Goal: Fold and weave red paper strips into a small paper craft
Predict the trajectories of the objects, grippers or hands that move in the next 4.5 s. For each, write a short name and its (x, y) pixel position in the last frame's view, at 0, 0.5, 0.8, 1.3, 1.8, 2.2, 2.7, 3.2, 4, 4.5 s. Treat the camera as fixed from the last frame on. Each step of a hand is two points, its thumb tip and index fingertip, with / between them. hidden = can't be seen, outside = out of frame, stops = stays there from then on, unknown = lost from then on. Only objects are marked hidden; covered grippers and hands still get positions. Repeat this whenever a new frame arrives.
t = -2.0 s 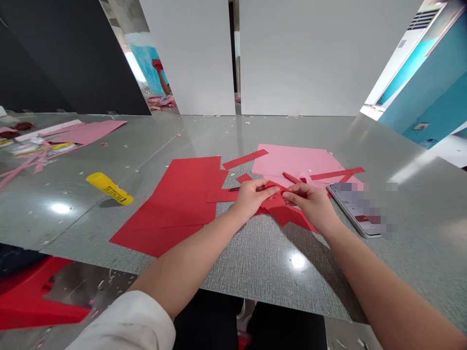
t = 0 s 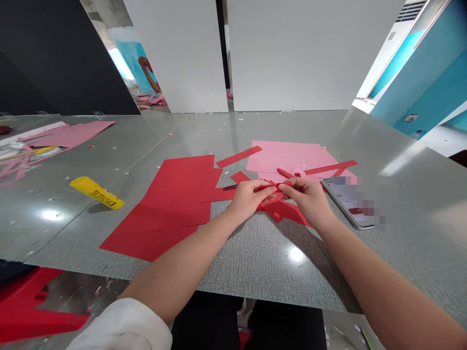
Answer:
left hand: (276, 188)/(276, 189) (276, 190)/(277, 187) (277, 190)/(276, 181) (276, 189)/(275, 190) (273, 192)/(274, 192) (272, 190)/(273, 191) (270, 189)/(271, 188) (274, 192)/(277, 178) stops
right hand: (280, 186)/(281, 189) (280, 186)/(281, 189) (280, 186)/(282, 188) (279, 187)/(281, 190) (278, 196)/(276, 198) (288, 195)/(290, 198) (290, 182)/(286, 181) (278, 191)/(278, 194) (278, 190)/(279, 195) (278, 189)/(283, 196)

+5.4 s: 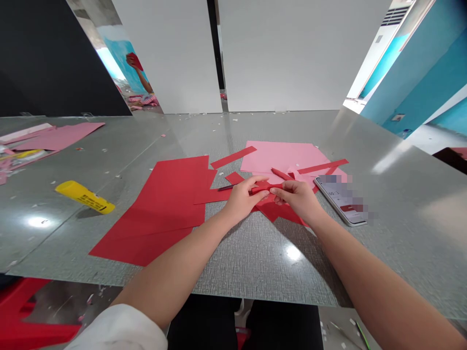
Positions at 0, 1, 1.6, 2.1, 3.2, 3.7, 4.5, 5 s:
left hand: (267, 192)/(269, 179) (265, 194)/(266, 175) (268, 193)/(263, 171) (261, 191)/(258, 167) (268, 196)/(271, 199) (267, 192)/(270, 198) (264, 193)/(267, 196) (256, 182)/(257, 184)
right hand: (271, 189)/(276, 196) (272, 188)/(273, 192) (273, 187)/(273, 191) (276, 185)/(276, 187) (271, 192)/(268, 195) (282, 193)/(282, 194) (273, 192)/(274, 195) (282, 183)/(284, 185)

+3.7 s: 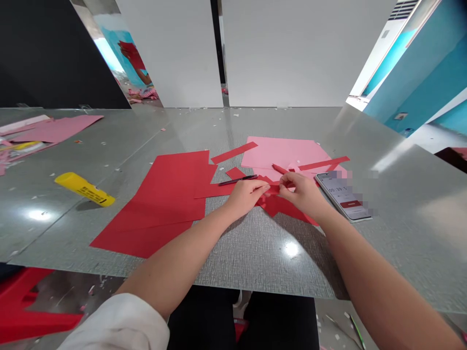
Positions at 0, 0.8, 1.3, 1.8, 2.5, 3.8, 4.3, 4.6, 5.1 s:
small folded red paper strip craft: (273, 189) (268, 189) (271, 185) (270, 187) (267, 185) (270, 183) (272, 187) (266, 184) (264, 184)
left hand: (268, 187)/(270, 193) (265, 188)/(267, 191) (256, 177)/(258, 179) (269, 192)/(273, 179) (272, 192)/(273, 181) (265, 181)/(267, 179) (267, 187)/(269, 184) (266, 188)/(269, 187) (263, 185)/(265, 180)
right hand: (282, 188)/(282, 190) (274, 187)/(275, 190) (283, 178)/(285, 180) (277, 183)/(275, 184) (272, 188)/(270, 185) (279, 179)/(280, 180) (281, 180)/(276, 181) (274, 187)/(268, 175) (261, 197)/(261, 184)

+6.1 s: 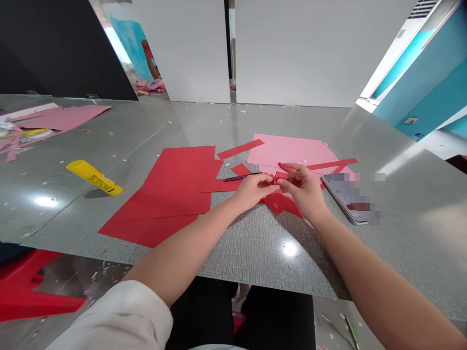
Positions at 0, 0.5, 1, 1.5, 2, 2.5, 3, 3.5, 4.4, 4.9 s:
left hand: (280, 187)/(278, 187) (275, 180)/(275, 178) (275, 179)/(277, 178) (275, 180)/(275, 176) (274, 177)/(272, 177) (273, 179)/(271, 179) (273, 179)/(271, 180) (272, 179)/(271, 179) (271, 181)/(271, 184) (270, 181)/(272, 180)
right hand: (280, 180)/(282, 166) (280, 180)/(279, 177) (282, 179)/(282, 181) (281, 181)/(281, 179) (280, 181)/(280, 180) (281, 180)/(280, 181) (279, 182)/(279, 183) (281, 179)/(281, 180) stops

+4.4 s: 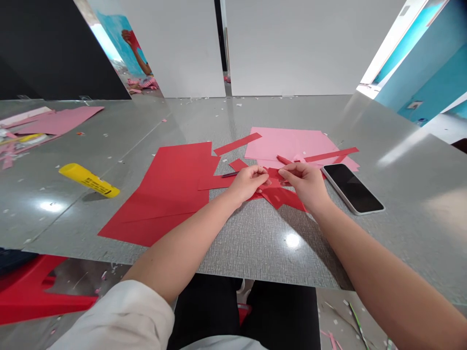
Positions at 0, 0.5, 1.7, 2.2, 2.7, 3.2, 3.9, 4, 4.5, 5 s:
left hand: (269, 175)/(269, 178) (268, 174)/(270, 174) (271, 172)/(274, 170) (269, 181)/(278, 176) (270, 178)/(275, 175) (272, 176)/(273, 174) (272, 177)/(273, 174) (273, 177)/(274, 175) (270, 175)/(273, 173) (269, 179)/(271, 169)
right hand: (281, 171)/(280, 172) (282, 171)/(282, 173) (279, 175)/(278, 179) (279, 173)/(278, 177) (284, 180)/(276, 179) (284, 177)/(275, 175) (277, 178)/(272, 177) (277, 178)/(273, 178) (276, 177)/(276, 185) (277, 176)/(277, 183)

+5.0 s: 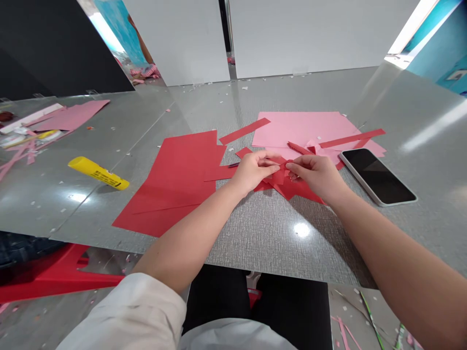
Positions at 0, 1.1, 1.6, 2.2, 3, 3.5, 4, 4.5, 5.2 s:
left hand: (279, 168)/(282, 157) (276, 159)/(281, 155) (280, 168)/(283, 154) (280, 170)/(280, 159) (282, 172)/(283, 163) (280, 166)/(283, 161) (279, 170)/(285, 160) (281, 177)/(291, 161) (282, 173)/(286, 174)
right hand: (288, 165)/(289, 172) (287, 168)/(287, 173) (287, 168)/(286, 173) (287, 169)/(285, 171) (285, 169)/(283, 171) (286, 169)/(286, 173) (287, 169)/(286, 173) (287, 175)/(284, 177) (286, 174)/(282, 171)

